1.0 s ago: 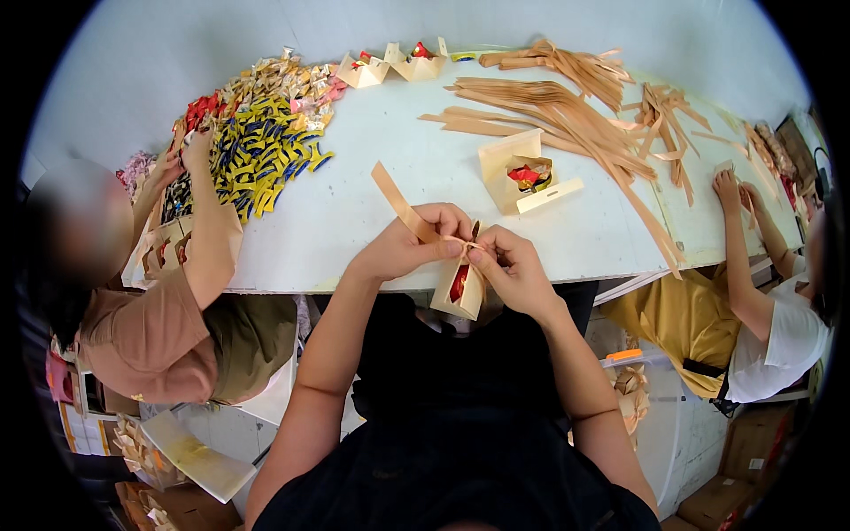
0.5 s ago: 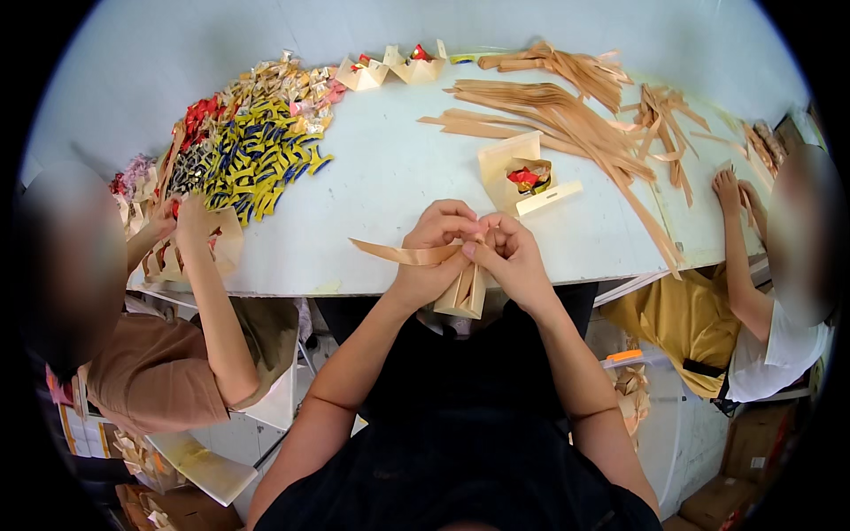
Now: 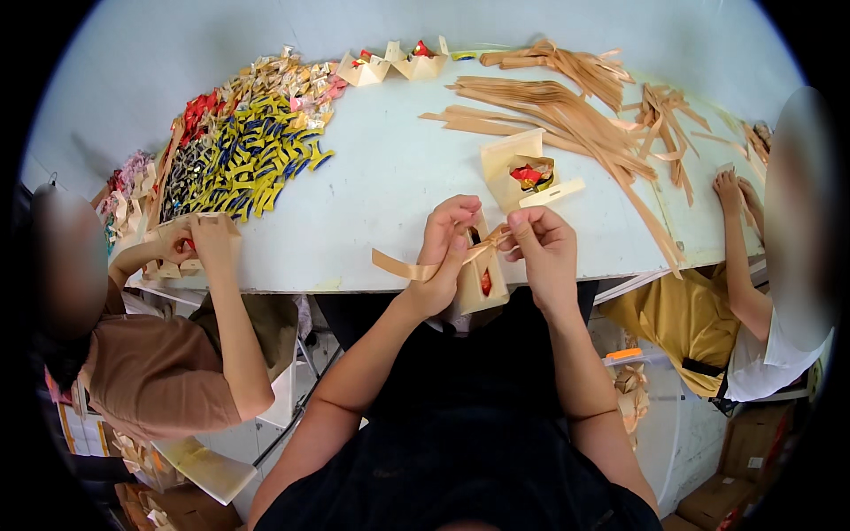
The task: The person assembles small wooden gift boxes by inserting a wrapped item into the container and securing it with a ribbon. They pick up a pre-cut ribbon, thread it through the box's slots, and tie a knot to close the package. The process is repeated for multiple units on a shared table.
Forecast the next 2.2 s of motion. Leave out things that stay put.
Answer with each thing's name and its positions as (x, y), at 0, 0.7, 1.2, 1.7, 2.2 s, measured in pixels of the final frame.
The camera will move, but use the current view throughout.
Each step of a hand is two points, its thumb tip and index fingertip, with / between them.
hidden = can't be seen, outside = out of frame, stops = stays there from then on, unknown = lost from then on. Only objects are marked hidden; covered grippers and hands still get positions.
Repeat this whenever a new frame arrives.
small cream gift box: (481, 272) (494, 262) (492, 262) (495, 256) (493, 253)
tan satin ribbon: (462, 258) (467, 251) (456, 250) (487, 254) (482, 262)
left hand: (464, 238)/(469, 208) (434, 240)/(419, 251) (374, 231)/(351, 206) (485, 266)/(482, 255) (459, 286)/(452, 286)
right hand: (514, 212)/(506, 222) (533, 237)/(539, 230) (508, 259)/(520, 258) (500, 254)/(500, 233) (514, 252)/(520, 245)

